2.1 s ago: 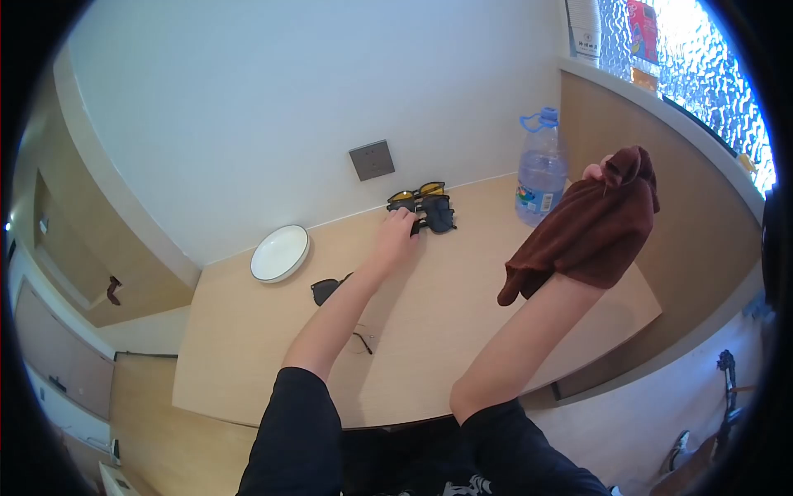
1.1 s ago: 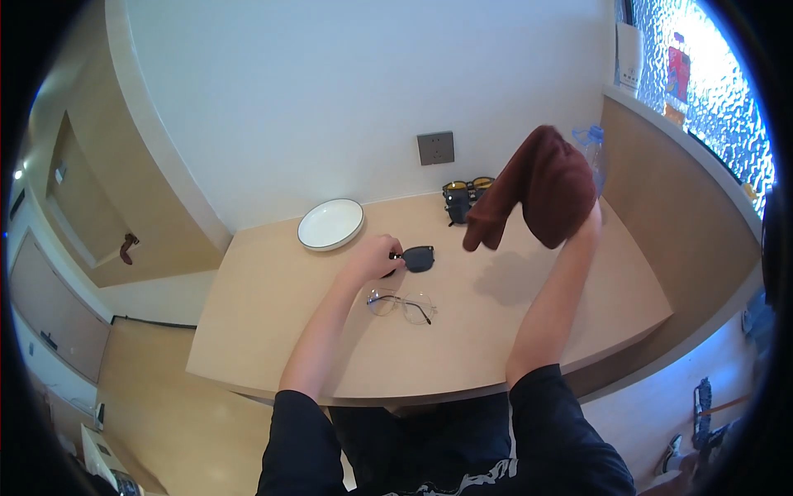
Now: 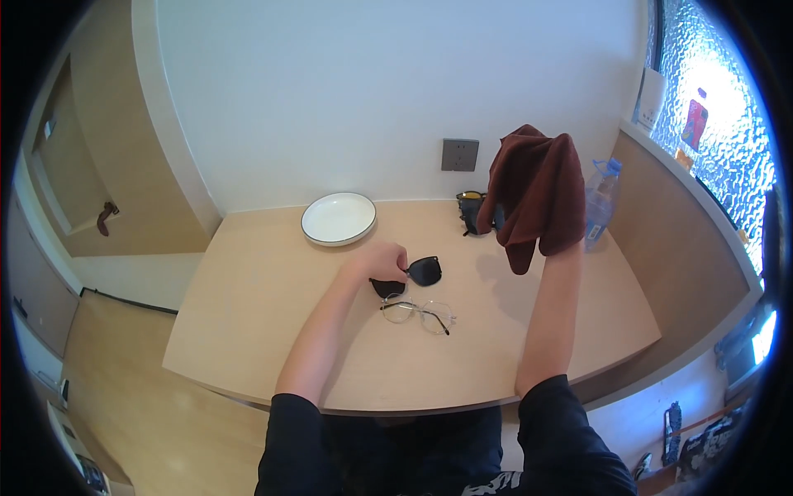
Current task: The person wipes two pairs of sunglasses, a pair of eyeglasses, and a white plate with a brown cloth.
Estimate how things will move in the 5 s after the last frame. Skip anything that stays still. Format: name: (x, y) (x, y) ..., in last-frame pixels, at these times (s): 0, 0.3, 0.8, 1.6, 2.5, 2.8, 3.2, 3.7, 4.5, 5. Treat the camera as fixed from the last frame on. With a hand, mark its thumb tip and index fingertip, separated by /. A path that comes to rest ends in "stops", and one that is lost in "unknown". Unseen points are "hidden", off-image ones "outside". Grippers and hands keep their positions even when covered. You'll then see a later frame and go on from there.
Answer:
brown cloth: (535, 193) (525, 193) (504, 214) (508, 233) (510, 218) (508, 221) (515, 234) (507, 212) (435, 244) (441, 241)
black sunglasses with gold chain arms: (406, 275) (410, 257) (455, 186) (475, 208) (454, 191) (460, 186) (488, 219) (469, 180) (404, 129) (373, 140)
left hand: (401, 278)/(400, 268) (403, 259)/(398, 252) (416, 203)/(417, 195) (422, 243)/(438, 247) (427, 218)/(434, 231) (411, 217)/(417, 234) (420, 254)/(422, 268) (409, 218)/(418, 231) (387, 169)/(416, 162) (371, 163)/(400, 149)
right hand: (567, 138)/(523, 154) (556, 134)/(517, 161) (476, 156)/(452, 163) (481, 203)/(478, 185) (474, 173)/(479, 179) (476, 208)/(490, 198) (473, 212)/(481, 198) (476, 184)/(482, 177) (402, 219)/(398, 188) (401, 246)/(396, 221)

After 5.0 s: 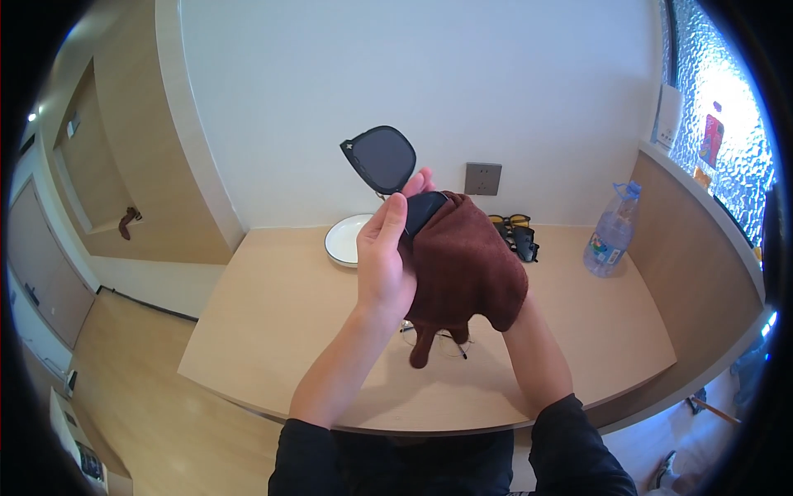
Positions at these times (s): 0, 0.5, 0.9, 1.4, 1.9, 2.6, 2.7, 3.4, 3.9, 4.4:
brown cloth: (461, 268) (465, 269) (463, 257) (456, 258) (504, 230) (549, 231) (534, 232) (503, 243) (502, 249) (490, 243)
black sunglasses with gold chain arms: (396, 185) (401, 180) (398, 176) (401, 174) (423, 194) (479, 233) (470, 217) (455, 214) (444, 214) (437, 207)
left hand: (394, 191)/(422, 176) (397, 191)/(425, 177) (392, 191)/(424, 181) (401, 197)/(431, 185) (400, 200)/(423, 221) (459, 253)/(459, 269) (457, 240)/(458, 258) (448, 225)/(443, 238) (431, 220)/(442, 243) (424, 208)/(444, 230)
right hand: (422, 271)/(418, 247) (434, 255)/(443, 242) (440, 258)/(450, 233) (430, 230)/(436, 220) (456, 226)/(464, 228) (513, 189)/(530, 196) (500, 199)/(515, 200) (463, 241)/(475, 225) (457, 244)/(483, 231) (447, 226)/(469, 217)

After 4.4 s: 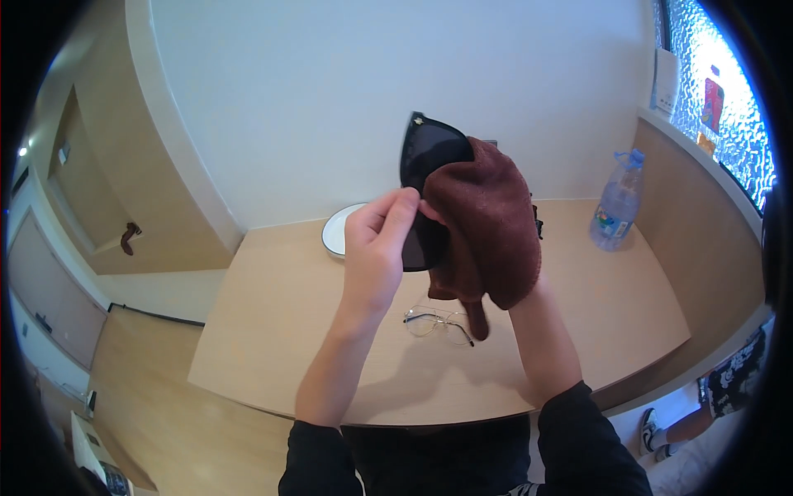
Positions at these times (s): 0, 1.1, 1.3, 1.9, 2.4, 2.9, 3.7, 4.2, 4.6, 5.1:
brown cloth: (486, 226) (425, 275) (455, 262) (529, 304) (507, 305) (506, 311) (512, 314) (507, 292) (513, 299) (509, 289)
black sunglasses with gold chain arms: (426, 191) (338, 184) (335, 185) (519, 249) (533, 276) (536, 300) (531, 285) (512, 244) (528, 257) (514, 238)
left hand: (412, 194)/(437, 215) (308, 174)/(346, 176) (298, 180)/(325, 191) (462, 432)/(470, 429) (450, 437)/(445, 419) (446, 428)/(438, 413) (444, 428)/(433, 416) (391, 422)/(384, 413) (388, 421)/(381, 419) (370, 439)/(363, 437)
right hand: (438, 211)/(461, 200) (382, 305)/(377, 259) (420, 269)/(415, 241) (516, 276)/(516, 264) (540, 256)/(529, 264) (546, 276)/(527, 286) (523, 301)/(517, 287) (500, 274)/(500, 268) (508, 281)/(510, 262) (501, 265)/(501, 259)

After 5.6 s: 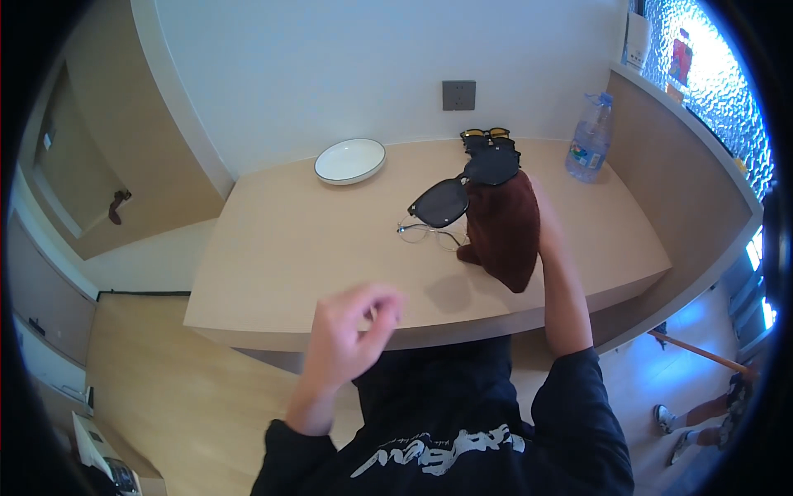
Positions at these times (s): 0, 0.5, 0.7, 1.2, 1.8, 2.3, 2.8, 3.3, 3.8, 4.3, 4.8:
brown cloth: (503, 231) (494, 265) (487, 268) (484, 275) (487, 275) (483, 314) (483, 302) (489, 311) (486, 325) (495, 318) (457, 302)
black sunglasses with gold chain arms: (465, 185) (445, 250) (440, 266) (441, 274) (433, 277) (446, 276) (449, 279) (456, 294) (427, 326) (432, 328) (366, 266)
left hand: (405, 321)/(408, 325) (401, 254)/(402, 245) (424, 267)/(424, 259) (424, 273)/(433, 278) (431, 279)/(433, 282) (435, 294)/(429, 289) (443, 304)/(439, 304) (442, 312)/(434, 311) (436, 352)/(427, 343) (440, 350)/(437, 340) (359, 285)/(386, 282)
right hand: (480, 199)/(487, 185) (458, 254)/(462, 239) (458, 267)/(464, 246) (455, 281)/(459, 264) (457, 283)/(463, 276) (455, 299)/(450, 294) (450, 298)/(457, 292) (453, 309)/(454, 285) (463, 314)/(461, 308) (478, 285)/(473, 285) (444, 277)/(442, 267)

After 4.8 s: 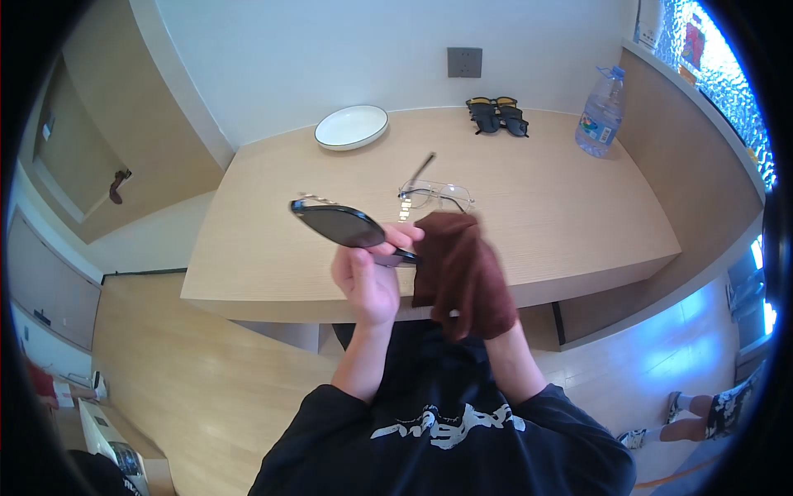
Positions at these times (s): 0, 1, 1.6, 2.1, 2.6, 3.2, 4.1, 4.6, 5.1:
brown cloth: (461, 274) (516, 246) (600, 264) (594, 264) stops
black sunglasses with gold chain arms: (362, 234) (462, 260) (486, 153) (510, 142) (503, 138) stops
left hand: (353, 255)/(384, 252) (448, 264)/(464, 276) (484, 148)/(476, 148) (506, 141)/(503, 135) (498, 122)/(494, 117) (185, 462)/(64, 353) (136, 397)/(80, 289) (144, 378)/(100, 266) (425, 174)/(427, 160)
right hand: (447, 247)/(445, 237) (535, 198)/(515, 204) (620, 237)/(607, 242) (619, 236)/(606, 249) (615, 238)/(604, 248) (615, 227)/(596, 241) (595, 234)/(597, 241) (612, 230)/(598, 241) (609, 224)/(593, 238)

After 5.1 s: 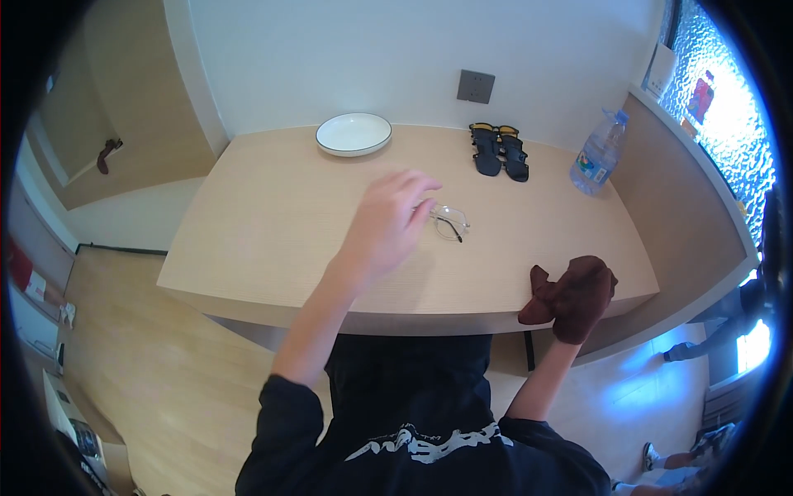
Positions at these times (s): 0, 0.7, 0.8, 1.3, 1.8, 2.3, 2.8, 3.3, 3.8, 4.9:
brown cloth: (574, 298) (443, 280) (435, 281) (465, 303) (485, 293) (481, 290) (506, 261) (461, 281) (455, 289) (436, 290)
clear wire-frame eyeglasses: (444, 221) (409, 246) (395, 259) (407, 294) (427, 299) (416, 279) (411, 260) (446, 236) (440, 237) (423, 231)
left hand: (431, 204)/(434, 189) (412, 249)/(410, 255) (393, 253)/(389, 260) (400, 288)/(405, 288) (416, 295)/(422, 297) (392, 274)/(410, 279) (395, 250)/(407, 237) (431, 248)/(423, 245) (418, 252)/(428, 264) (398, 259)/(404, 280)
right hand: (595, 267)/(578, 277) (413, 256)/(414, 250) (397, 258)/(395, 255) (436, 277)/(439, 270) (450, 294)/(447, 275) (444, 293)/(440, 267) (502, 215)/(493, 224) (426, 281)/(442, 266) (422, 281)/(420, 264) (404, 268)/(399, 255)

